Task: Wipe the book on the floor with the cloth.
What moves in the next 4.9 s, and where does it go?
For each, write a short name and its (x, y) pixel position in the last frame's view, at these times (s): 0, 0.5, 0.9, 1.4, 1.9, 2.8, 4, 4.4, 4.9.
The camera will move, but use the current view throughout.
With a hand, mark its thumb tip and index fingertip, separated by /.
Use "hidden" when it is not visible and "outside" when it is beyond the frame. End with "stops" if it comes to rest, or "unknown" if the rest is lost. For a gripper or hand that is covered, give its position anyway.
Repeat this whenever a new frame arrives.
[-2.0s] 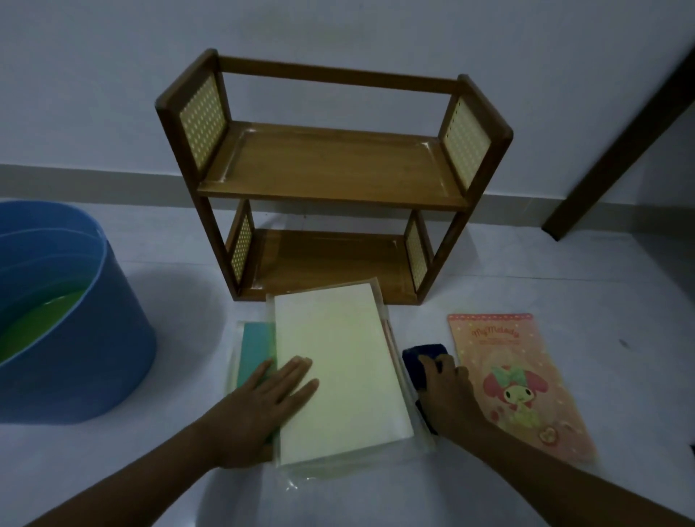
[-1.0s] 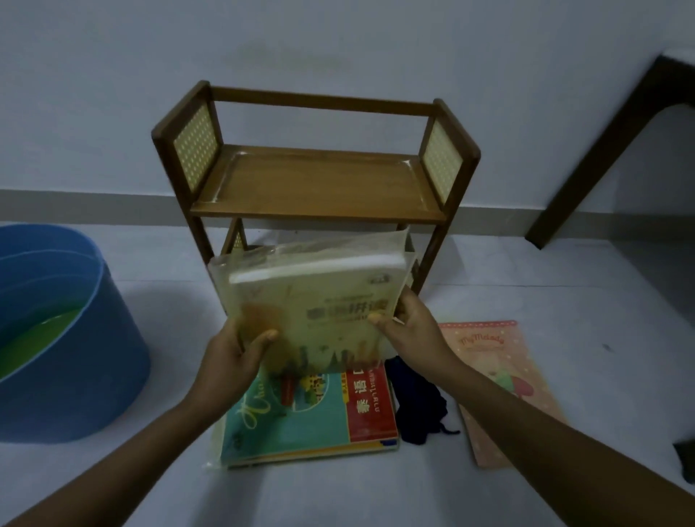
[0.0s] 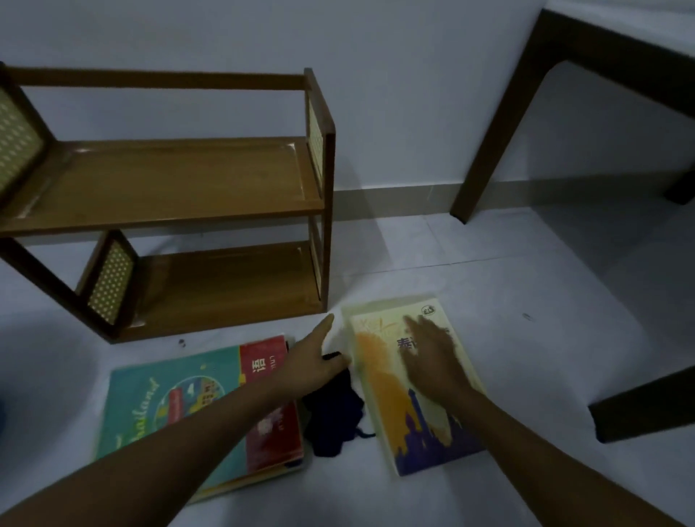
dark blue cloth: (333, 411) (299, 363) (124, 462) (139, 385) (261, 366) (331, 401) (326, 391) (149, 473) (177, 447)
teal and red Thailand book: (201, 415) (201, 415) (201, 415) (201, 415) (201, 415) (200, 420) (207, 432) (207, 431) (201, 433)
left hand: (351, 353)/(334, 310) (126, 487)/(106, 388) (116, 499)/(97, 397) (114, 505)/(88, 400) (100, 510)/(90, 402) (154, 492)/(172, 427) (141, 463)/(158, 400) (141, 463)/(158, 402) (127, 477)/(158, 405)
right hand: (405, 347)/(409, 316) (305, 366)/(303, 333) (156, 473)/(117, 462) (172, 407)/(132, 377) (267, 390)/(257, 362) (330, 404)/(326, 368) (329, 394)/(320, 367) (190, 484)/(150, 467) (216, 469)/(176, 445)

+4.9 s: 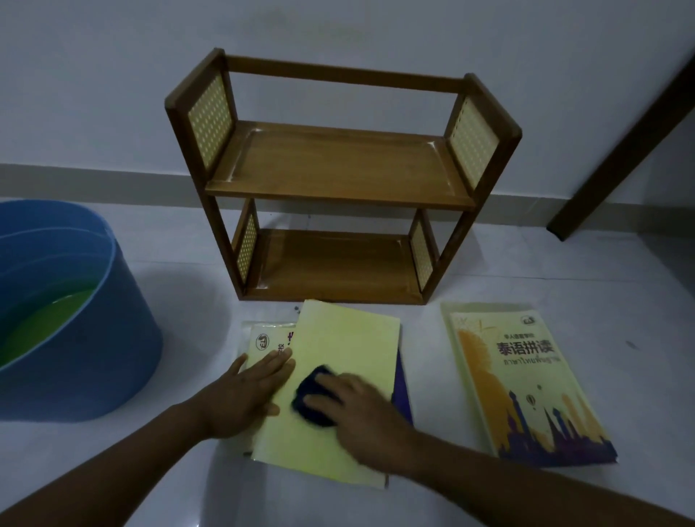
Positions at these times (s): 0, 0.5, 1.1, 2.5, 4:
dark blue cloth: (315, 396) (453, 395) (453, 395) (453, 395) (271, 386)
teal and red Thailand book: (330, 389) (332, 391) (334, 304) (537, 388) (534, 382)
left hand: (282, 411)/(294, 357) (280, 406)/(294, 355) (289, 343)/(279, 295) (507, 344)/(509, 341) (271, 443)/(255, 347)
right hand: (343, 422)/(311, 394) (403, 424)/(398, 367) (407, 304)/(395, 290) (551, 354)/(564, 333) (293, 413)/(265, 383)

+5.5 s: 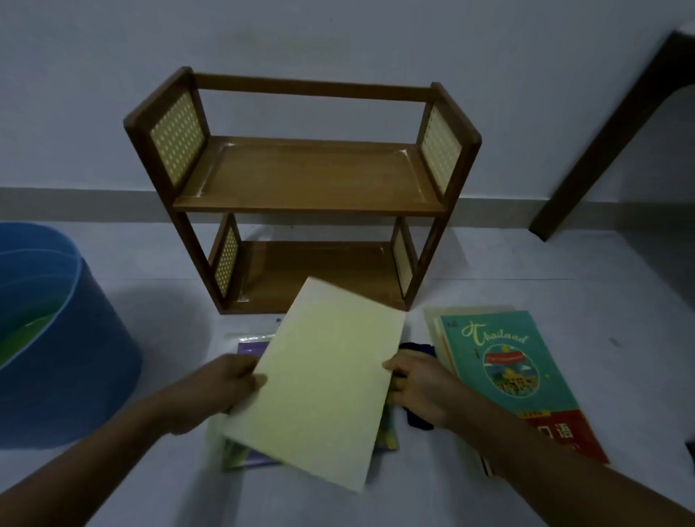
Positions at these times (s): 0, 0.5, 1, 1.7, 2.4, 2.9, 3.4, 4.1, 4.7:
dark blue cloth: (419, 380) (407, 375) (268, 431) (374, 355) (424, 401) (424, 401) (424, 401) (424, 401) (424, 378)
yellow book with purple skyline: (320, 380) (311, 404) (311, 402) (310, 405) (310, 405) (329, 376) (329, 327) (519, 384) (511, 382)
left hand: (271, 381)/(278, 376) (266, 422)/(267, 354) (260, 428)/(268, 357) (259, 431)/(265, 354) (246, 475)/(288, 399) (269, 391)/(292, 360) (263, 311)/(274, 295) (467, 364)/(468, 362) (334, 421)/(317, 328)
right hand: (381, 366)/(369, 358) (402, 384)/(402, 345) (292, 446)/(261, 431) (388, 377)/(373, 339) (353, 470)/(332, 454) (382, 406)/(368, 366) (382, 332)/(377, 316) (557, 340)/(551, 323) (407, 408)/(408, 357)

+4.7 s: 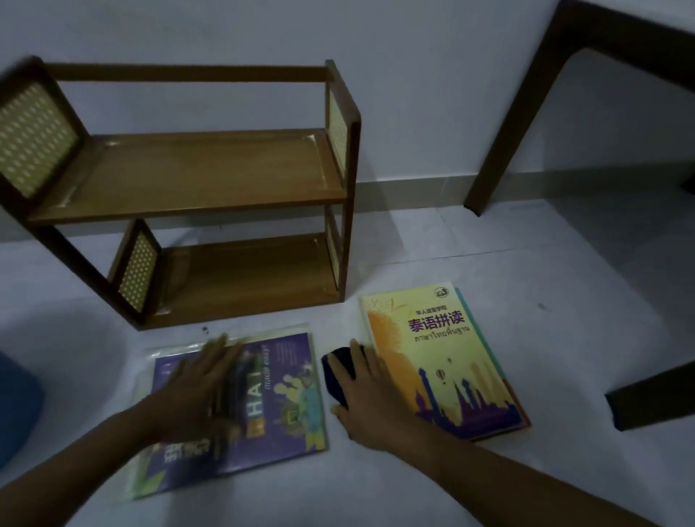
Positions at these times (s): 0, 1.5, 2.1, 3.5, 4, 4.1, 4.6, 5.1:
dark blue cloth: (341, 373) (168, 450) (320, 380) (296, 380) (92, 506) (113, 441) (94, 414) (42, 515)
purple Thai textbook in plastic sleeve: (233, 404) (233, 404) (224, 391) (205, 426) (196, 424) stops
left hand: (247, 432)/(232, 335) (157, 485)/(149, 375) (237, 429)/(235, 386) (151, 488)/(169, 391) (155, 476)/(173, 390) (152, 484)/(169, 387) (152, 487)/(149, 376) (152, 482)/(161, 378)
right hand: (336, 404)/(335, 351) (227, 472)/(197, 460) (337, 391)/(329, 357) (330, 388)/(327, 362) outside (200, 466)/(181, 451) (197, 416)/(169, 388) outside/(144, 507)

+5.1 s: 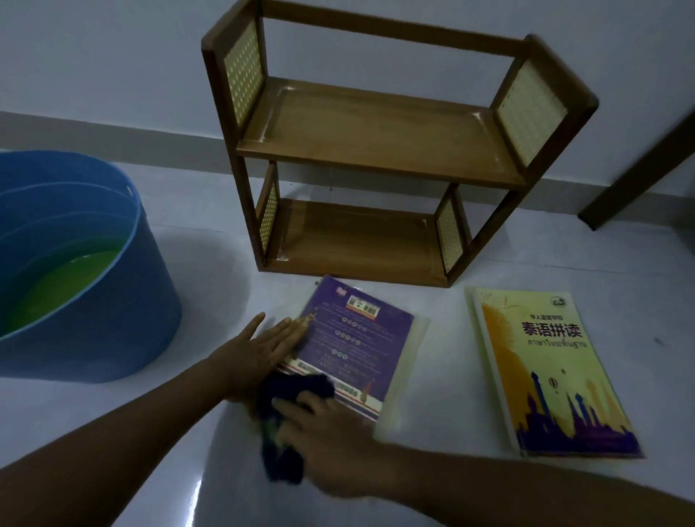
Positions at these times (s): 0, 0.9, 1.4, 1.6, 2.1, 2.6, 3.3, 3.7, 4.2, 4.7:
dark blue cloth: (289, 418) (462, 382) (493, 404) (493, 404) (493, 404) (493, 404) (454, 390) (420, 349) (370, 317) (372, 324)
purple Thai textbook in plastic sleeve: (342, 364) (347, 373) (356, 377) (377, 370) (388, 267) (362, 296) (348, 367) (349, 367) (349, 357) (349, 357)
left hand: (279, 411)/(304, 322) (319, 395)/(282, 327) (300, 386)/(328, 358) (322, 365)/(346, 346) (315, 259)/(327, 245) (303, 275)/(306, 265) (312, 380)/(290, 307) (305, 408)/(293, 320) (305, 412)/(293, 321) (304, 414)/(292, 320)
right hand: (300, 457)/(281, 430) (452, 411)/(439, 373) (403, 443)/(390, 383) (447, 395)/(425, 356) (432, 302)/(433, 279) (413, 322)/(410, 299) (421, 397)/(420, 352) (419, 343)/(410, 316) (365, 337)/(354, 306) (370, 344)/(358, 314)

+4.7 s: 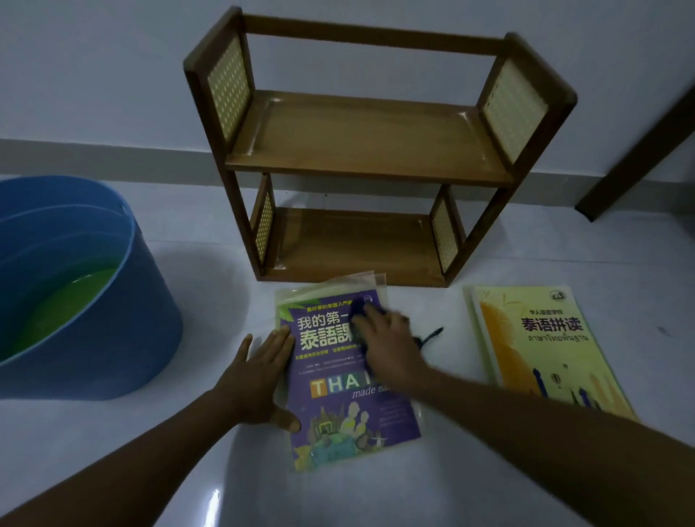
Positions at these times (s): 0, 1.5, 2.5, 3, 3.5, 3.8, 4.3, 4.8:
dark blue cloth: (369, 326) (463, 391) stops
yellow book with purple skyline: (552, 359) (578, 373) (615, 369) (462, 316) (370, 341) (349, 372) (348, 370) (349, 324)
purple Thai textbook in plastic sleeve: (347, 374) (347, 374) (347, 374) (347, 374) (347, 374) (361, 337) (385, 275) (355, 232)
left hand: (306, 419)/(290, 326) (568, 347)/(510, 329) (577, 349)/(578, 323) (422, 324)/(391, 279) (332, 354)/(310, 321) (307, 354)/(297, 359) (314, 337)/(314, 334) (315, 316)/(306, 282)
right hand: (369, 346)/(356, 317) (595, 354)/(598, 348) (639, 350)/(645, 328) (493, 317)/(488, 286) (407, 339)/(417, 299) (370, 334)/(375, 314) (364, 349)/(365, 342) (388, 336)/(391, 290)

